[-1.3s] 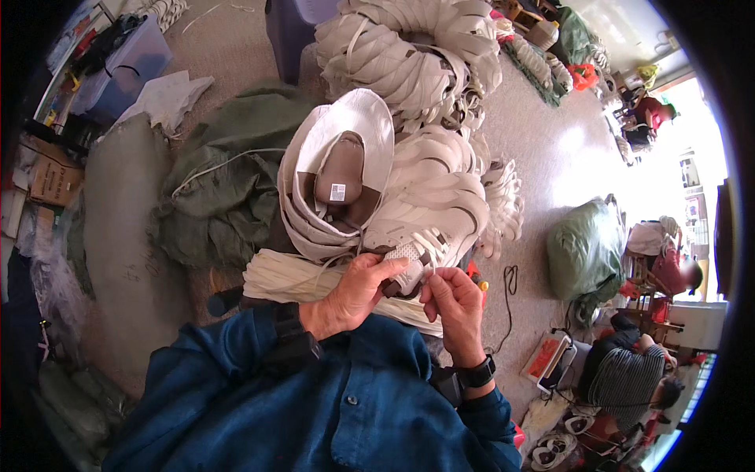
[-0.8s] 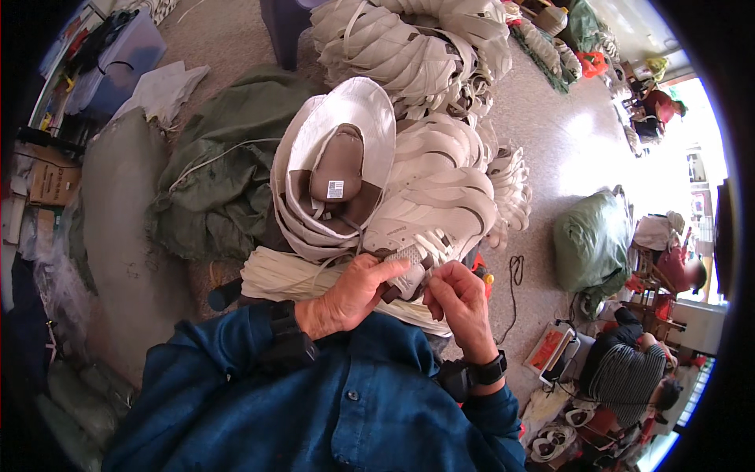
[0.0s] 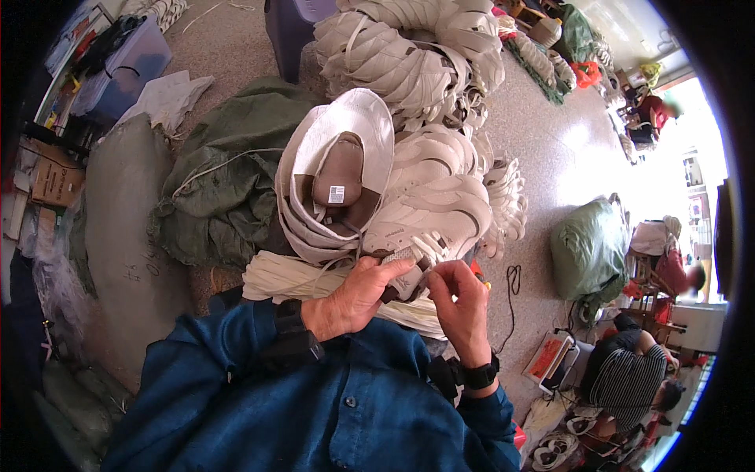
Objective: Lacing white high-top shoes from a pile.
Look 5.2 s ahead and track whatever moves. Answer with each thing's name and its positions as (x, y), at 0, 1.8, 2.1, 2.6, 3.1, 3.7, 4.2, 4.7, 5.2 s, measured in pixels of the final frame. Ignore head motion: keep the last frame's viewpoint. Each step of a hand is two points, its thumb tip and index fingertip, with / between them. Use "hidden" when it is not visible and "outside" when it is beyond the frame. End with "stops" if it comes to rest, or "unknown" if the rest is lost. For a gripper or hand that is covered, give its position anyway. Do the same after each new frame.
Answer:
white shoe upper with brown tongue: (425, 232) (412, 248) (432, 233) (432, 233) (432, 233) (429, 224) stops
white flat shoelace: (431, 249) (430, 274) (437, 254) (427, 249) (425, 248) (424, 232) (435, 234) (429, 233) (425, 230)
left hand: (411, 261)/(420, 254) (411, 297)/(407, 287) (393, 253)/(408, 239) (284, 100)/(296, 89) (370, 225)/(388, 196) (395, 231)/(408, 220) (313, 162)/(330, 155) (196, 70)/(198, 70) (391, 227)/(385, 230)
right hand: (431, 276)/(435, 274) (434, 193)/(432, 194) (447, 272)/(466, 249) (434, 304)/(440, 308) (450, 300)/(453, 296) (431, 273)/(435, 276) (508, 289)/(496, 301) (576, 321)/(570, 326) (526, 289)/(524, 281)

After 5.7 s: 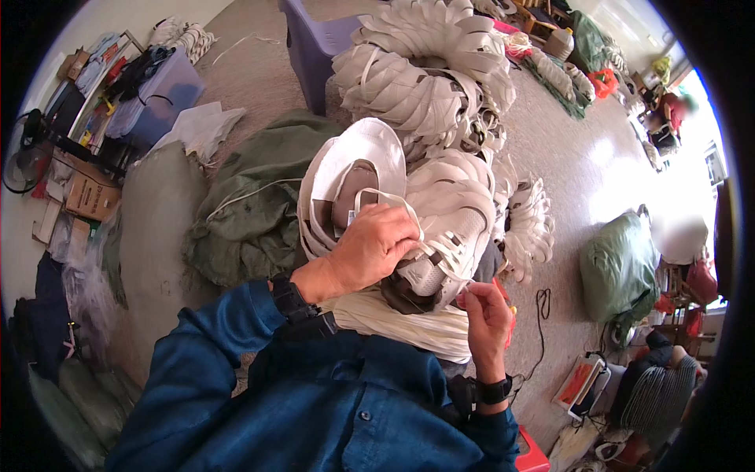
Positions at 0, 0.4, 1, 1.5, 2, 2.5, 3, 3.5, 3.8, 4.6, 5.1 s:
white flat shoelace: (444, 253) (440, 251) (441, 255) (441, 256) (439, 255) (440, 253) (441, 262) (463, 279) (448, 263) (439, 265) (426, 237)
left hand: (415, 247)/(411, 240) (430, 299)/(430, 283) (433, 311)/(446, 284) (429, 310)/(447, 282) (434, 293)/(447, 276) (441, 288)/(448, 277) (354, 294)/(351, 288) (456, 276)/(454, 278) (436, 251)/(439, 263) (311, 316)/(297, 303) (411, 269)/(421, 242)
right hand: (467, 294)/(468, 288) (460, 289)/(461, 285) (461, 294)/(462, 291) (460, 287)/(466, 283) (437, 297)/(458, 284) (442, 301)/(457, 288) (449, 296)/(464, 285) (459, 289)/(466, 284) (446, 297)/(457, 293) (441, 298)/(459, 295) (437, 283)/(434, 262)

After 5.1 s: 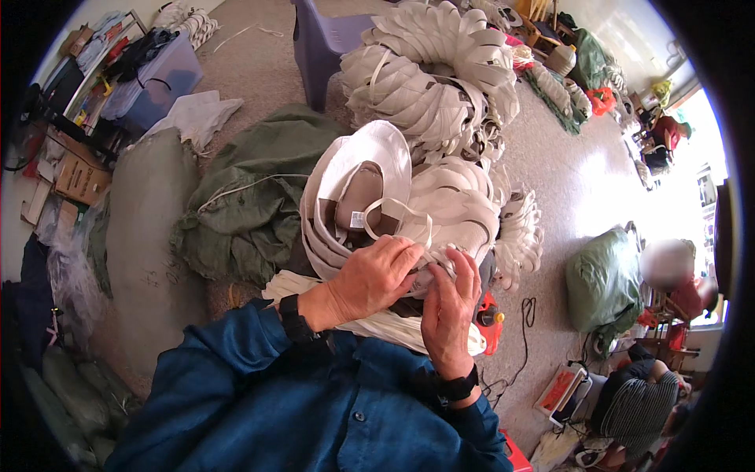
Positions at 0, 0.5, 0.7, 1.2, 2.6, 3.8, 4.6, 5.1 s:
white shoe upper with brown tongue: (444, 238) (443, 237) (445, 238) (446, 249) (443, 251) (445, 260) (441, 259) (438, 259)
white flat shoelace: (427, 243) (424, 247) (426, 247) (449, 271) (449, 273) (439, 270) (441, 276) (434, 272)
left hand: (410, 273)/(423, 247) (413, 265)/(416, 245) (414, 268)/(418, 252) (416, 266)/(412, 257) (426, 292)/(438, 280) (368, 258)/(384, 249) (408, 315)/(416, 301) (424, 319)/(427, 302)
right hand: (436, 288)/(434, 267) (423, 275)/(429, 260) (427, 269)/(432, 261) (495, 357)/(498, 355) (482, 329)/(472, 345) (436, 375)/(442, 380) (565, 430)/(534, 437) (516, 355)/(518, 344)

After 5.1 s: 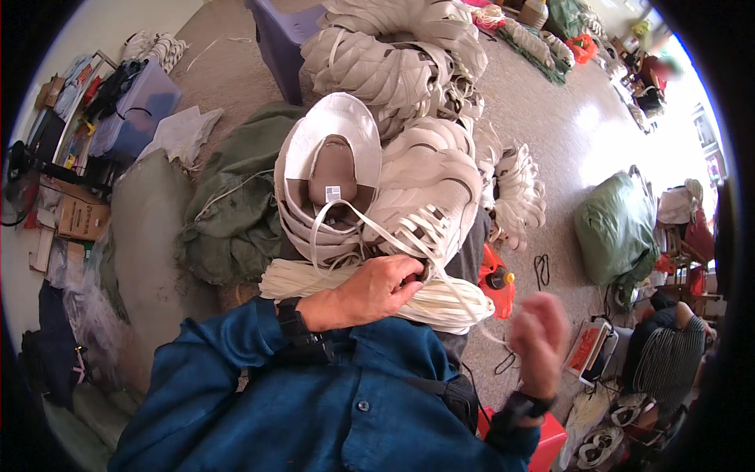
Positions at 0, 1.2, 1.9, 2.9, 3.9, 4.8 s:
white flat shoelace: (422, 236) (440, 227) (427, 233) (426, 232) (426, 221) (436, 228)
left hand: (419, 286)/(421, 269) (417, 261)/(423, 253) (360, 245)/(363, 236) (424, 272)/(430, 261) (431, 255)/(429, 269) (415, 237)/(427, 222)
right hand: (524, 314)/(525, 301) (400, 468)/(390, 470) (468, 288)/(469, 286) (438, 278)/(443, 273) (418, 279)/(435, 278) (451, 270)/(459, 252)

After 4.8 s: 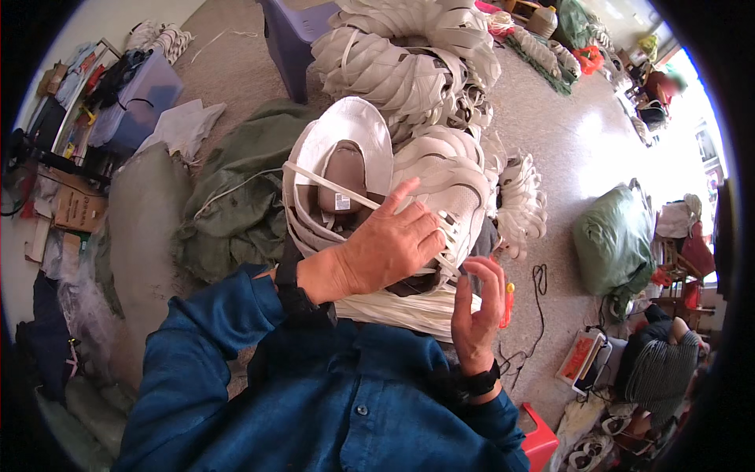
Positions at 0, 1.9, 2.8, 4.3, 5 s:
white shoe upper with brown tongue: (439, 224) (423, 218) (435, 225) (436, 237) (364, 199)
white flat shoelace: (446, 241) (427, 240) (431, 241) (422, 252) (422, 252)
left hand: (424, 249)/(437, 234) (396, 248)/(402, 233) (405, 234)/(400, 218) (372, 258)/(369, 230) (350, 284)/(357, 271)
right hand: (457, 282)/(466, 265) (452, 180)/(447, 158) (465, 334)/(471, 335) (478, 275)/(470, 260) (393, 207)/(383, 185)

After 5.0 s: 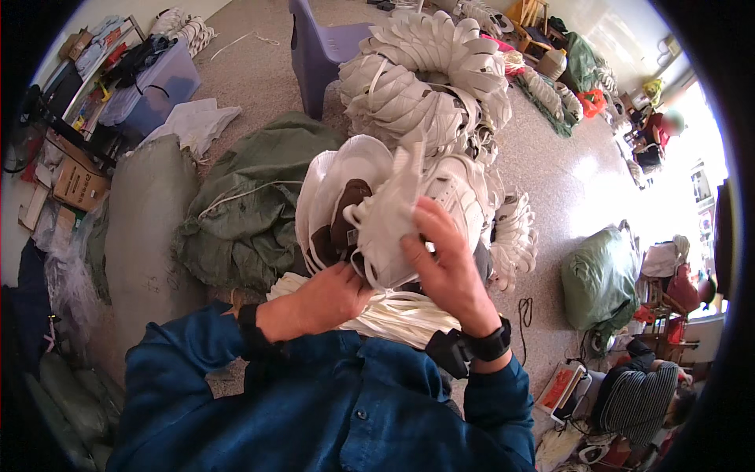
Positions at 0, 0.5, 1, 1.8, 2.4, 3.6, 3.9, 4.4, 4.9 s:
white shoe upper with brown tongue: (387, 222) (370, 184) (365, 185) stops
white shoe upper with brown tongue: (455, 198) (455, 198) (455, 198) (455, 198) (455, 198) (461, 238) (450, 235) (444, 231) (443, 237)
white flat shoelace: hidden hidden hidden (406, 291) (395, 303) (453, 279) (461, 269) (451, 258) (451, 261)
left hand: (358, 299)/(366, 286) (383, 268)/(380, 248) (401, 268)/(399, 241) (410, 264)/(427, 247) (330, 258)/(324, 260) (447, 287)/(437, 278) (439, 283)/(442, 259) (436, 285)/(444, 265) (437, 300)/(439, 280)
right hand: (415, 232)/(407, 211) (430, 246)/(425, 229) (430, 323)/(432, 308) (430, 304)/(433, 304) (474, 367)/(471, 368) (459, 284)/(453, 280) (465, 273)/(463, 272) (459, 269)/(463, 266) (454, 264)/(462, 268)

